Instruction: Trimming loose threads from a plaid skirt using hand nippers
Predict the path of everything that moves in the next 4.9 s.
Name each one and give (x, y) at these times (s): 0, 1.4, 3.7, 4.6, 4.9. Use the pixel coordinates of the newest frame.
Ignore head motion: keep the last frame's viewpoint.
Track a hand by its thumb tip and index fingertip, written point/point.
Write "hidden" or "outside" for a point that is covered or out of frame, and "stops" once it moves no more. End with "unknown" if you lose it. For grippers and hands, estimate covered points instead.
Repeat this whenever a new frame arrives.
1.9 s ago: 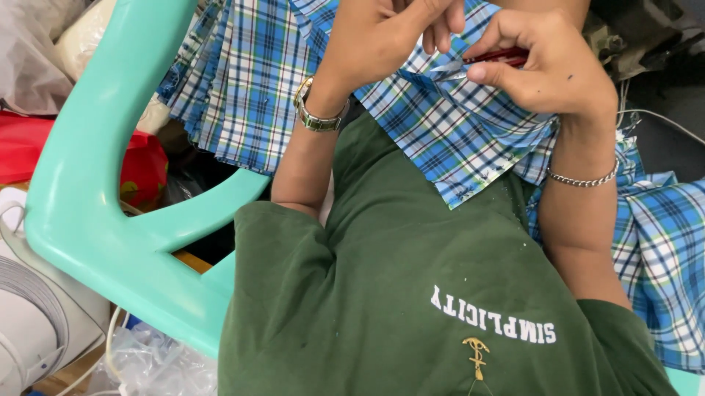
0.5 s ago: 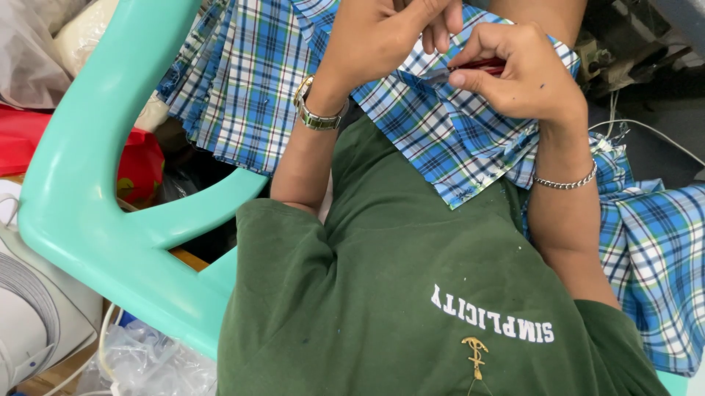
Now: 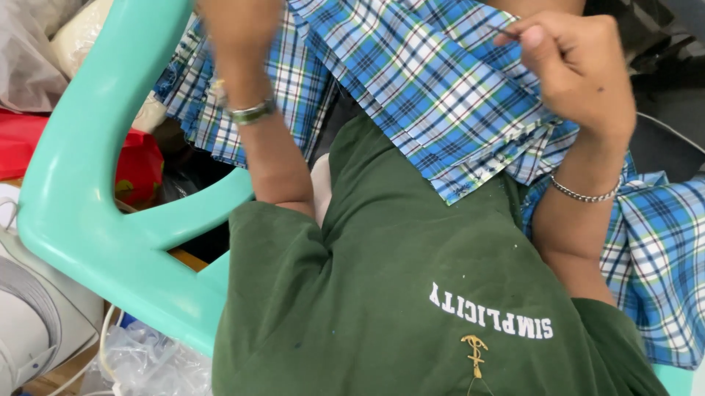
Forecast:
blue plaid skirt: (435, 88) (475, 74) (509, 78) (518, 43) (542, 22)
red-handled thread nippers: (515, 33) (560, 79) outside outside outside
left hand: (431, 0)/(441, 9) outside outside outside outside
right hand: (529, 38)/(503, 39) (512, 97)/(555, 96) outside (663, 146)/outside outside

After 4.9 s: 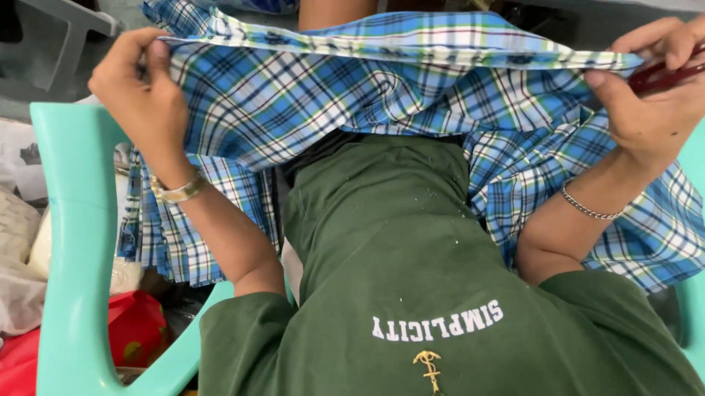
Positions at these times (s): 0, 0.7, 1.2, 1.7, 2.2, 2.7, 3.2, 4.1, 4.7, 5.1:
blue plaid skirt: (380, 77) (354, 84) (350, 95) (352, 89) (333, 90) (330, 96) (329, 99) (355, 88) (459, 103) (421, 143)
red-handled thread nippers: (672, 75) (679, 108) (674, 119) (648, 102) (652, 97) (654, 117) (652, 121) (583, 107) (684, 135) outside
left hand: (157, 46)/(169, 36) (517, 89)/(507, 84) (509, 145)/(517, 114) (491, 101)/(488, 98) (443, 66)/(448, 81) (415, 68)/(433, 94) (443, 106)/(449, 108) (488, 154)/(469, 158) (315, 73)/(335, 75) (292, 81)/(277, 87)
right hand: (588, 62)/(661, 63) (569, 84)/(634, 97) (572, 111)/(641, 108) (544, 97)/(615, 85) (571, 78)/(635, 91) (588, 85)/(622, 116) (571, 95)/(619, 122) (515, 107)/(564, 107) (609, 130)/(614, 123) (634, 110)/(689, 120)

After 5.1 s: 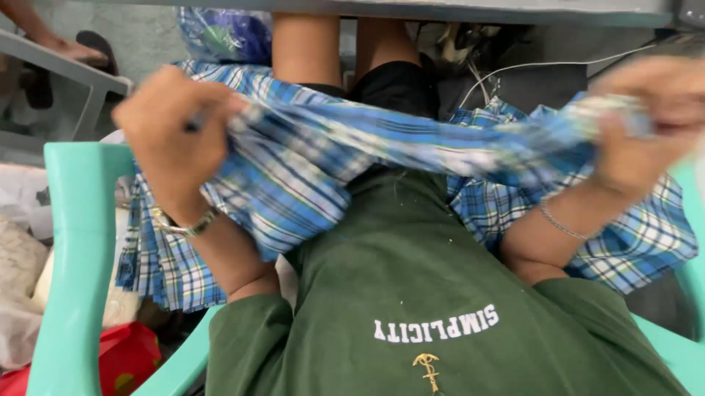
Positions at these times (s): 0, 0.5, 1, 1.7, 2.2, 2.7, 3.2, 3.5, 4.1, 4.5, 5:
blue plaid skirt: (363, 143) (348, 103) (300, 120) (297, 125) (297, 133) stops
red-handled thread nippers: (666, 123) (478, 104) (495, 93) (489, 95) (461, 95) (440, 118) (430, 124) (427, 124) (431, 121) (438, 117) (426, 126)
left hand: (238, 97)/(232, 106) (367, 107)/(363, 100) (404, 118)/(396, 136) (399, 134)/(395, 138) (388, 131)/(377, 149) (378, 132)/(403, 133) (380, 130)/(371, 150) (379, 134)/(359, 155) (378, 134)/(364, 155) (378, 137)/(360, 155) (379, 138)/(396, 152)
right hand: (554, 99)/(600, 100) (433, 124)/(471, 113) (445, 105)/(486, 95) (441, 109)/(453, 118) (451, 120)/(440, 75) (422, 132)/(439, 112) (414, 136)/(431, 121) (411, 136)/(427, 121) (417, 132)/(433, 117) (425, 130)/(439, 111) (414, 138)/(428, 119)

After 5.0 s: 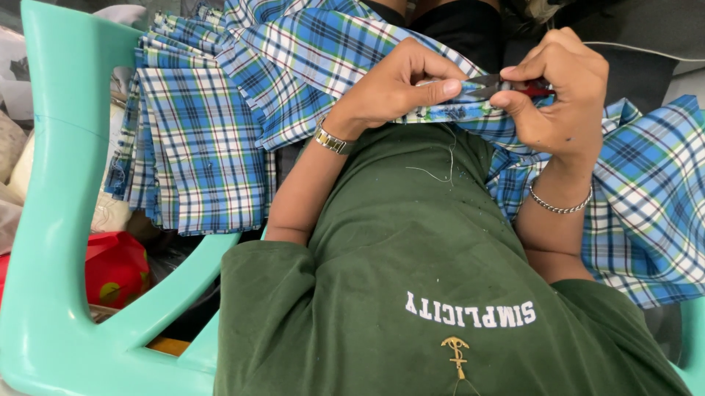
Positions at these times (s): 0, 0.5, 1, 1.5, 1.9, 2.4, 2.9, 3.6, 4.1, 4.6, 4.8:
left hand: (460, 88)/(464, 111) (461, 86)/(462, 107) (464, 76)/(413, 94) (464, 79)/(416, 96) (465, 78)/(411, 93) stops
right hand: (492, 98)/(511, 79) (489, 104)/(507, 80) (486, 101)/(507, 80) (490, 99)/(509, 82) (488, 105)/(507, 83) (491, 104)/(508, 82) (496, 109)/(512, 81) (484, 112)/(500, 88) (489, 108)/(505, 84) (486, 109)/(501, 85) (486, 103)/(504, 86)

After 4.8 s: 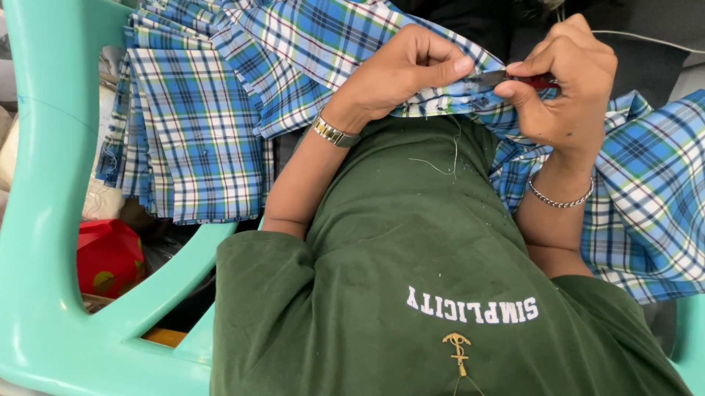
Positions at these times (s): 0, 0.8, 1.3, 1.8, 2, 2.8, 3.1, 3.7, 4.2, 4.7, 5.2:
left hand: (472, 67)/(416, 81) (472, 72)/(433, 95) (472, 70)/(421, 85) (473, 70)/(420, 86) (473, 70)/(420, 84) (468, 78)/(456, 99) (469, 77)/(453, 100) (468, 79)/(443, 102) (467, 80)/(471, 93) (468, 84)/(478, 71) (469, 86)/(479, 76)
right hand: (498, 92)/(517, 74) (495, 96)/(514, 75) (494, 101)/(511, 76) (494, 100)/(511, 78) (494, 94)/(512, 78) (492, 102)/(508, 75) (491, 102)/(508, 78) (490, 106)/(506, 79) stops

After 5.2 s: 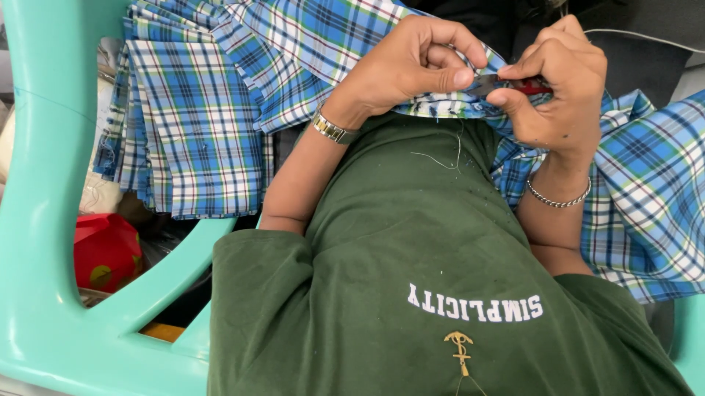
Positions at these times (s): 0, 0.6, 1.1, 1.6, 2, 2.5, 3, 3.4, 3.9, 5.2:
red-handled thread nippers: (510, 86) (510, 87) (511, 83) (549, 74) (549, 75) (536, 67) (533, 74) (520, 80) (521, 78) (516, 82)
left hand: (473, 82)/(483, 71) (473, 83)/(481, 75) (473, 81)/(482, 73) (473, 91)/(463, 77) (476, 86)/(457, 95) (472, 82)/(475, 88) (471, 81)/(479, 86) (473, 84)/(483, 87) (473, 88)/(478, 91) (472, 90)/(466, 102)
right hand: (493, 105)/(506, 76) (490, 104)/(506, 80) (494, 105)/(502, 70) (515, 65)/(526, 79) (516, 66)/(529, 78) (535, 81)/(535, 55) (526, 92)/(528, 62) (512, 97)/(517, 69) (509, 95)/(516, 68) (506, 98)/(515, 69)

